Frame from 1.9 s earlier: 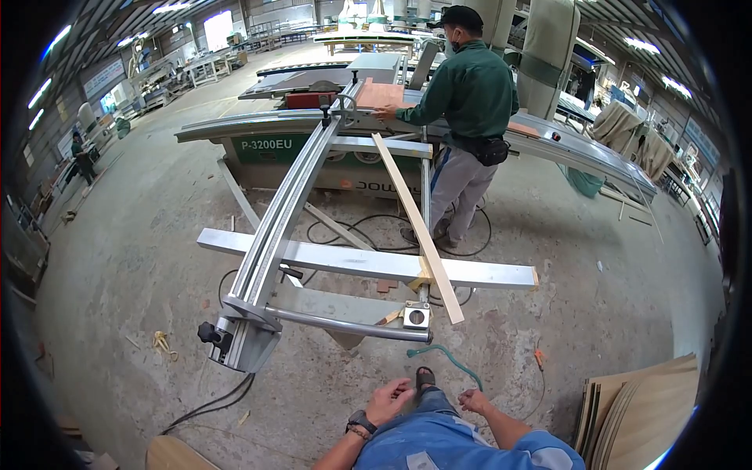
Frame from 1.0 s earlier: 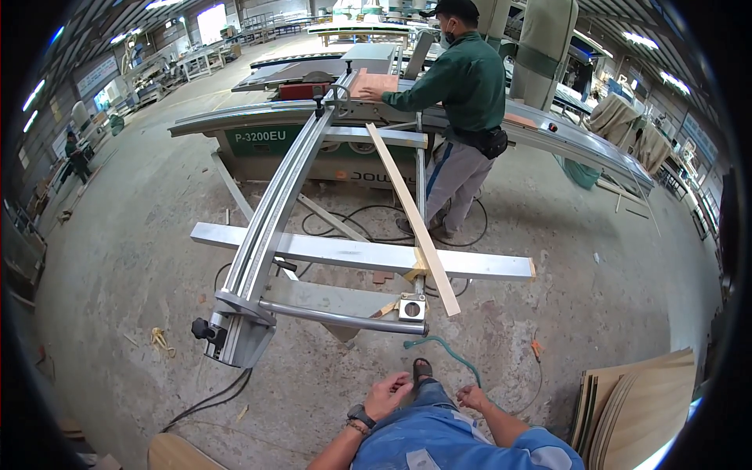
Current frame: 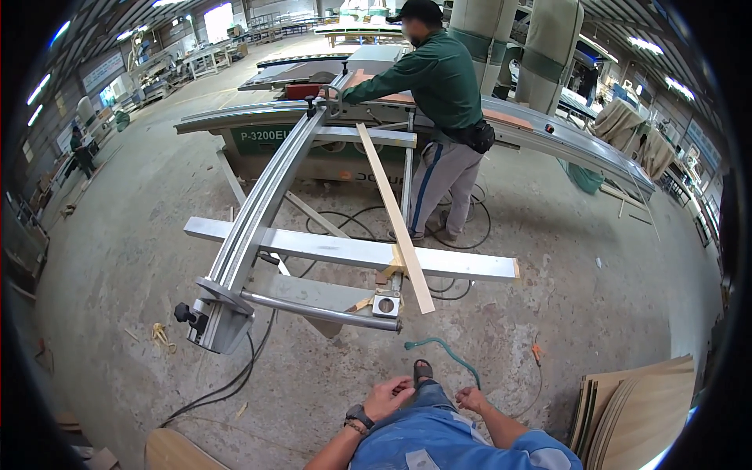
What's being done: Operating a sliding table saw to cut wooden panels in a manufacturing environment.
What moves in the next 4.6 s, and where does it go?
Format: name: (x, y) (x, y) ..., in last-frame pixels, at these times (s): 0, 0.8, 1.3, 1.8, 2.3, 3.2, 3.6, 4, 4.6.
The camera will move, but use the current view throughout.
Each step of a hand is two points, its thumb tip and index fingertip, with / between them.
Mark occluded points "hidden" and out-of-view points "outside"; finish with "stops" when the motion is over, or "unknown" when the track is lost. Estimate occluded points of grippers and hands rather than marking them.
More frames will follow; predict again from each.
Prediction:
left hand: (412, 390)/(410, 379) (467, 401)/(465, 389) (485, 399)/(482, 387) (488, 399)/(486, 388) (484, 397)/(480, 386) (500, 397)/(494, 387) (512, 396)/(507, 386) (524, 394)/(518, 384) (533, 392)/(528, 382)
right hand: (456, 396)/(457, 397) (488, 392)/(487, 393) (499, 391)/(497, 393) (505, 391)/(503, 392) (507, 393)/(506, 394) (516, 389)/(514, 390) (523, 390)/(521, 391) (530, 387)/(527, 389) (536, 388)/(533, 389)

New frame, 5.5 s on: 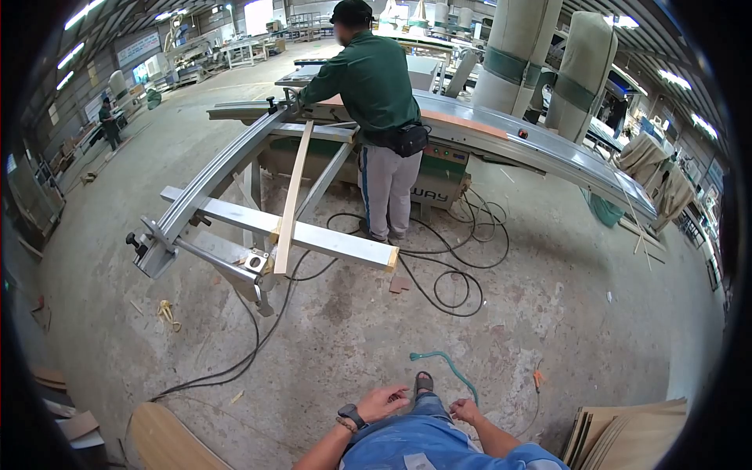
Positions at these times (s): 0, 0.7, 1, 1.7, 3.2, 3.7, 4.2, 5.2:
left hand: (407, 402)/(408, 390) (420, 402)/(421, 389) (432, 405)/(433, 392) (449, 400)/(448, 390) (435, 390)/(434, 381) (436, 391)/(436, 383) (440, 395)/(439, 388) (437, 399)/(436, 391)
right hand: (451, 407)/(450, 408) (457, 407)/(457, 408) (464, 410)/(464, 411) (474, 408)/(472, 410) (473, 404)/(472, 405) (475, 408)/(473, 408) (472, 412)/(471, 412) (468, 410)/(467, 410)

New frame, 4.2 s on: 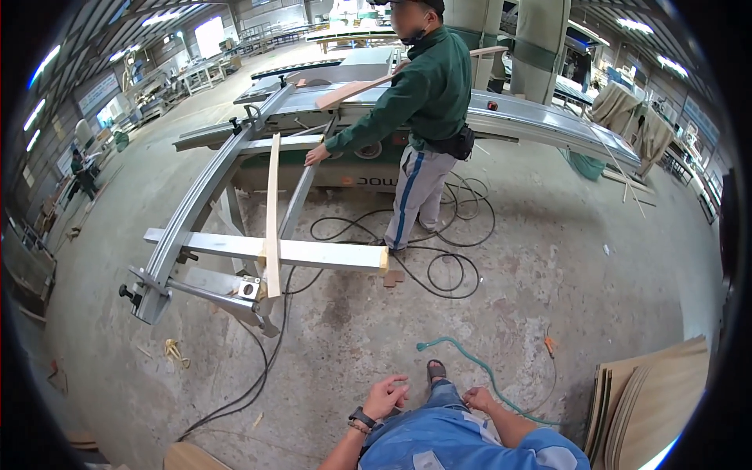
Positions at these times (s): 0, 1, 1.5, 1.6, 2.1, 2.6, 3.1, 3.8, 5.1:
left hand: (407, 388)/(408, 380) (404, 393)/(405, 384) (401, 393)/(402, 383) (396, 394)/(398, 384) (326, 391)/(333, 382) (316, 387)/(322, 378) (315, 388)/(322, 378) (313, 388)/(319, 379) (324, 388)/(329, 379)
right hand: (464, 397)/(463, 398) (459, 396)/(459, 397) (457, 394)/(457, 394) (455, 395)/(455, 395) (409, 402)/(411, 402) (401, 401)/(404, 401) (399, 401)/(402, 401) (395, 401)/(399, 401) (402, 399)/(404, 400)

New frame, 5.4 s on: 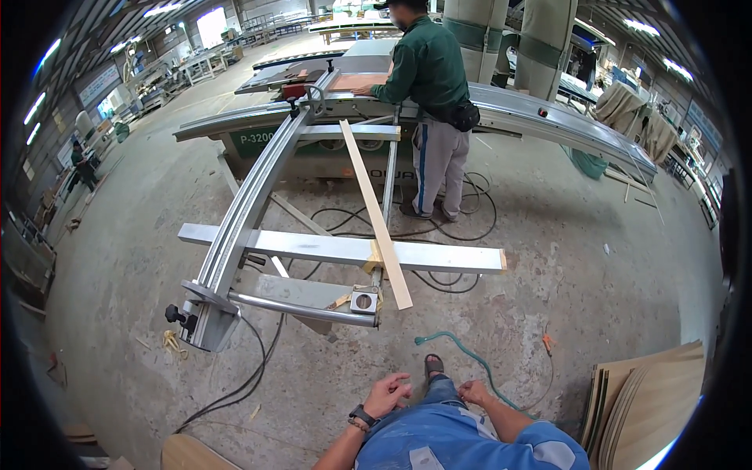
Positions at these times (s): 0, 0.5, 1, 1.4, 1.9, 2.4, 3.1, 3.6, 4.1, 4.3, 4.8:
left hand: (409, 387)/(409, 377) (410, 388)/(412, 377) (409, 389)/(410, 378) (407, 390)/(409, 379) (407, 388)/(409, 377) (407, 387)/(408, 377) (413, 387)/(414, 377) (416, 386)/(417, 376) (420, 386)/(420, 376) (423, 386)/(423, 375) (433, 386)/(433, 376)
right hand: (458, 391)/(458, 391) (459, 392)/(459, 393) (459, 394)/(459, 395) (458, 395)/(458, 394) (457, 393)/(457, 394) (458, 394)/(458, 394) (462, 392)/(462, 394) (463, 391)/(463, 393) (465, 390)/(466, 391) (467, 389)/(467, 392) (474, 389)/(473, 392)

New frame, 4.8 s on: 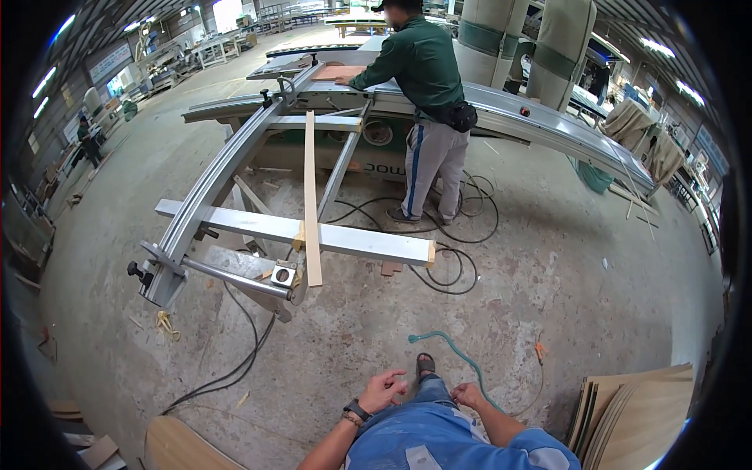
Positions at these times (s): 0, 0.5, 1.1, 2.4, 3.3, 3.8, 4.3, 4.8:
left hand: (405, 384)/(406, 374) (419, 385)/(421, 375) (434, 385)/(434, 375) (455, 382)/(453, 373) (471, 381)/(469, 373) (474, 380)/(471, 372) (452, 381)/(451, 372) (393, 382)/(396, 374)
right hand: (452, 392)/(451, 395) (462, 392)/(462, 393) (471, 391)/(471, 393) (484, 387)/(483, 389) (494, 387)/(493, 388) (495, 384)/(494, 386) (482, 387)/(482, 390) (444, 391)/(445, 391)

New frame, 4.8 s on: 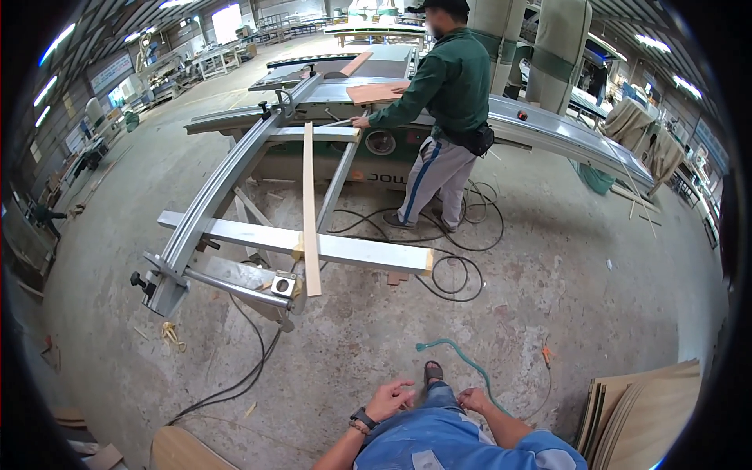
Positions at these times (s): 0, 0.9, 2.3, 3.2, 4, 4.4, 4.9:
left hand: (412, 392)/(414, 384) (312, 377)/(319, 370) (275, 362)/(283, 357) (293, 368)/(301, 361) (344, 380)/(349, 372) (363, 385)/(368, 377) (390, 395)/(393, 384)
right hand: (458, 398)/(459, 398) (388, 392)/(390, 392) (357, 387)/(359, 387) (373, 390)/(375, 390) (413, 395)/(413, 395) (425, 396)/(426, 397) (443, 396)/(443, 399)

